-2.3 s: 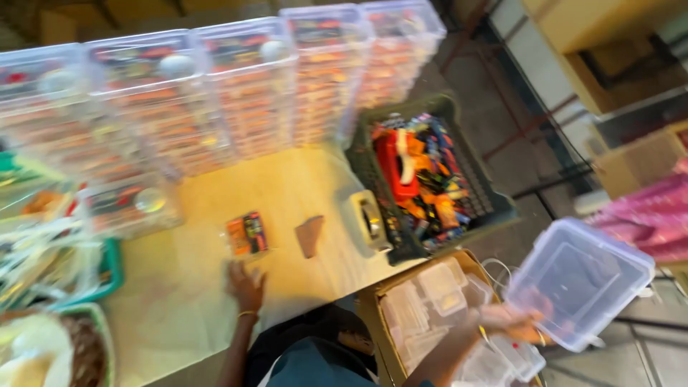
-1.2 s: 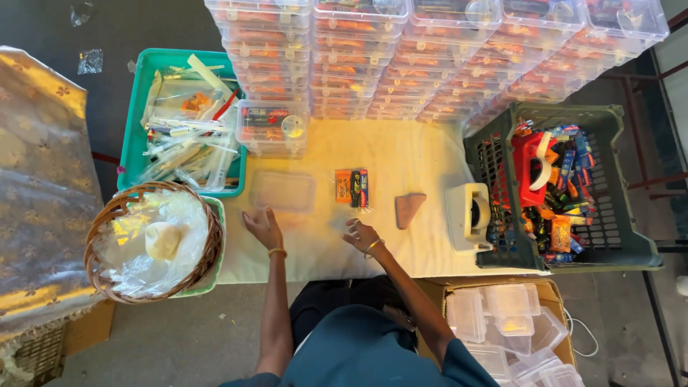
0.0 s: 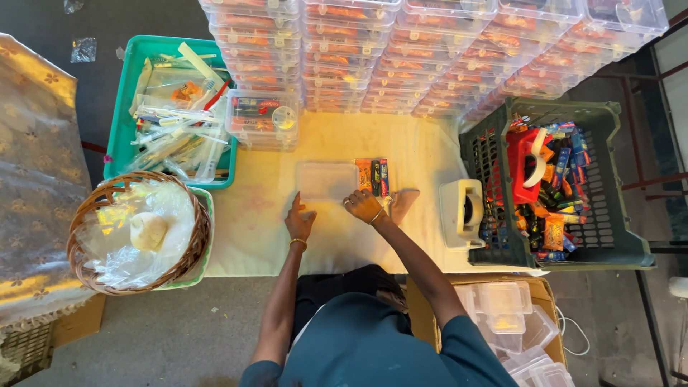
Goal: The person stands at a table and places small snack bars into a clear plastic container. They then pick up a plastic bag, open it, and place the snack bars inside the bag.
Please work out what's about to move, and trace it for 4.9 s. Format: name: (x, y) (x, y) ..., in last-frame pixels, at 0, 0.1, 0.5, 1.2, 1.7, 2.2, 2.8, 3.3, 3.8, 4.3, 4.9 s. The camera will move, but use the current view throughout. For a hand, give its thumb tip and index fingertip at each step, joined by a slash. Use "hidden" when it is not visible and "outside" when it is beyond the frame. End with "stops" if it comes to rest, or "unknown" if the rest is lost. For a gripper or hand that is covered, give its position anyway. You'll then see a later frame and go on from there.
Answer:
clear plastic bag of small packets: (372, 177) (372, 177) (372, 177) (372, 177) (374, 179) (375, 181) (379, 200) (348, 200) (351, 200) (346, 201) (346, 204)
left hand: (317, 213)/(298, 191) (317, 211)/(298, 190) (314, 209)/(298, 192) (313, 196)/(301, 189) (312, 197)/(300, 191) (310, 194)/(299, 192) (362, 206)/(350, 178) (333, 194)/(334, 189) (330, 196)/(332, 189) (322, 191)/(324, 189) (326, 192)/(322, 189)
right hand: (346, 205)/(348, 198) (343, 209)/(343, 197) (351, 204)/(348, 200) (346, 164)/(350, 148) (386, 205)/(388, 207) (374, 196)/(375, 201) (387, 191)/(385, 191) (371, 205)/(390, 184) (369, 189)/(368, 184) (368, 194)/(365, 191) (360, 198)/(363, 196)

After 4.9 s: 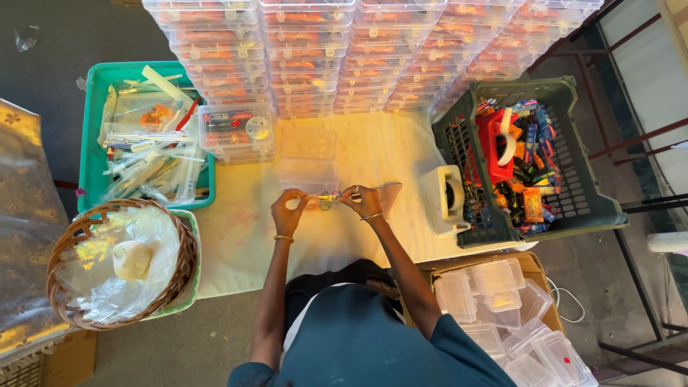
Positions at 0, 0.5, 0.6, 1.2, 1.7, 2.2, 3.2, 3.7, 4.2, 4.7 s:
clear plastic container with hinged lid: (306, 172) (306, 172) (306, 172) (306, 172) (304, 179) (337, 199) stops
clear plastic bag of small packets: (323, 200) (322, 201) (323, 204) (348, 212) (370, 191) (337, 200) (331, 203) (329, 203) (330, 207) (331, 209)
left hand: (305, 196)/(301, 193) (309, 197)/(303, 193) (316, 200)/(312, 197) (350, 232)/(351, 228) (287, 187)/(270, 182) (307, 208)/(305, 204) (321, 214)/(326, 197) (321, 216)/(324, 198) (323, 219)/(321, 190) (311, 205)/(320, 191)
right hand: (340, 197)/(343, 194) (334, 199)/(336, 206) (337, 193)/(332, 214) (352, 212)/(354, 223) (379, 194)/(374, 204) (351, 199)/(350, 211) (339, 201)/(342, 211) (338, 210)/(339, 192) (338, 211)/(336, 193) (349, 224)/(335, 195)

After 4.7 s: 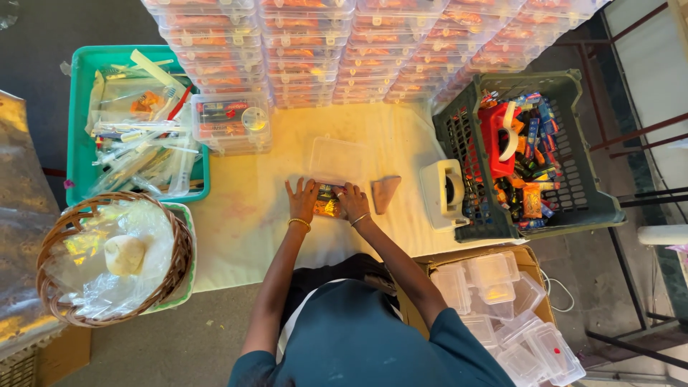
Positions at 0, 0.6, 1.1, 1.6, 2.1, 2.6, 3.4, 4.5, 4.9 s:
clear plastic container with hinged lid: (334, 191) (330, 185) (328, 186) (324, 192) (325, 189) (323, 187) (225, 103) stops
clear plastic bag of small packets: (328, 201) (325, 193) (325, 193) (325, 193) (323, 189) (321, 187) (223, 103) stops
left hand: (308, 197)/(317, 183) (309, 198)/(300, 182) (307, 202)/(299, 187) (286, 190)/(293, 188) (309, 201)/(297, 186) (301, 199)/(293, 189) (277, 189)/(279, 185) (274, 196)/(276, 193) (289, 192)/(290, 191)
right hand: (346, 216)/(333, 187) (365, 159)/(376, 153) (361, 159)/(362, 164) (357, 175)/(357, 171) (350, 199)/(359, 188) (349, 200)/(357, 196) (248, 127)/(264, 97) (351, 216)/(349, 195) (387, 222)/(388, 211)

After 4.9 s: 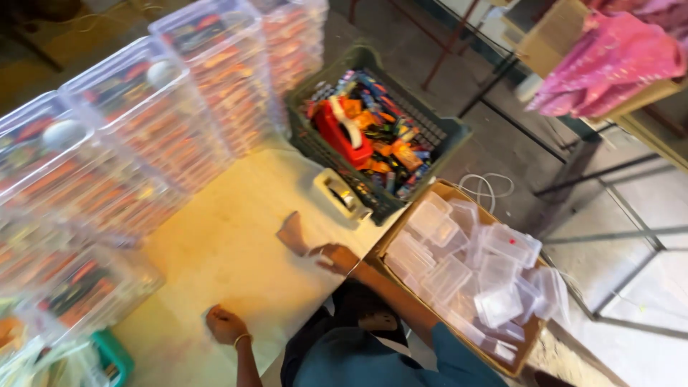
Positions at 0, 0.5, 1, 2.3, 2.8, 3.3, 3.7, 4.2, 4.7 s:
small orange packet: hidden hidden hidden (378, 133) (349, 165) (311, 207) (271, 251) (200, 256) (200, 256)
small dark green bottle: hidden hidden hidden hidden hidden (389, 112) (310, 184) (221, 266) (221, 266)
slim red and blue pack: hidden hidden hidden hidden hidden (381, 125) (278, 275) (243, 299) (246, 294)
left hand: (217, 305)/(218, 303) (213, 307)/(214, 304) (264, 293)/(231, 294) (266, 286)/(238, 286) (266, 283)/(239, 284) (272, 283)/(244, 284) (256, 283)/(256, 272) (259, 301)/(243, 296) (261, 294)/(256, 295)
right hand: (318, 264)/(312, 254) (409, 187)/(411, 184) (384, 175)/(388, 150) (374, 149)/(375, 135) (383, 138)/(395, 132) (377, 131)/(390, 124) (276, 260)/(277, 253) (293, 226)/(298, 212) (296, 237)/(298, 232)

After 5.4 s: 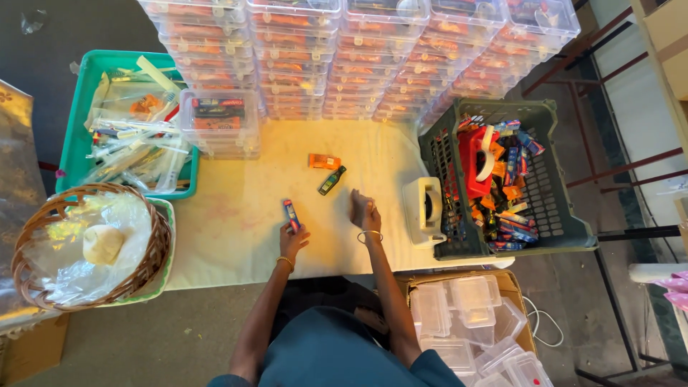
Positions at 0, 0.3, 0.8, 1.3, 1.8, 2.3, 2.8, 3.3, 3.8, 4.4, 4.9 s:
brown triangular piece: (358, 206) (353, 196) hidden hidden hidden hidden (335, 198) (335, 203) (330, 193) (347, 198) (327, 205)
slim red and blue pack: (291, 216) (303, 200) (315, 210) (310, 205) (305, 200) (305, 195) (321, 211) (316, 205) (319, 172) (330, 210) (335, 195)
left hand: (303, 224)/(293, 221) (300, 209)/(301, 203) (316, 206)/(318, 210) (314, 198)/(311, 194) (303, 193)/(301, 186) (298, 189)/(299, 183) (311, 204)/(311, 218) (310, 209)/(310, 199) (313, 190)/(304, 181) (329, 220)/(324, 212) (321, 210)/(322, 218)
right hand: (368, 201)/(362, 202) (350, 197)/(353, 181) (321, 204)/(323, 199) (315, 197)/(320, 215) (305, 220)/(322, 207) (307, 210)/(321, 196) (331, 184)/(334, 191) (335, 184)/(333, 196) (371, 185)/(341, 170) (365, 173)/(358, 178) (328, 182)/(328, 192)

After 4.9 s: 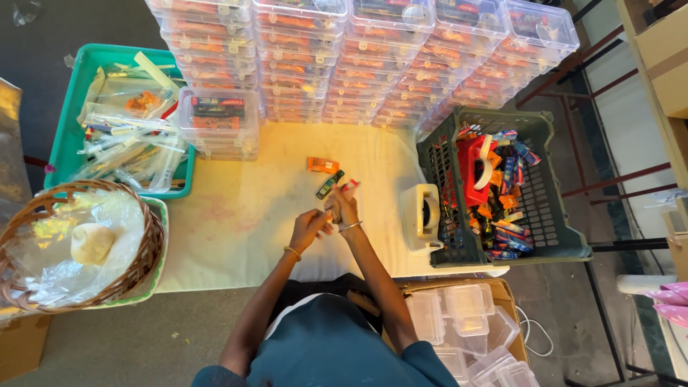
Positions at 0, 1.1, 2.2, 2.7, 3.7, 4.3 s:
slim red and blue pack: (341, 199) (315, 207) (314, 210) (304, 197) (314, 218) (314, 213)
left hand: (326, 213)/(327, 221) (309, 203)/(309, 195) (315, 212)/(310, 201) (307, 206)/(307, 200) (318, 215)/(319, 218) (314, 213)/(315, 201)
right hand: (334, 185)/(333, 196) (327, 194)/(321, 213) (335, 191)/(330, 203) (328, 200)/(324, 203) (322, 206)/(326, 205) (330, 201)/(333, 217)

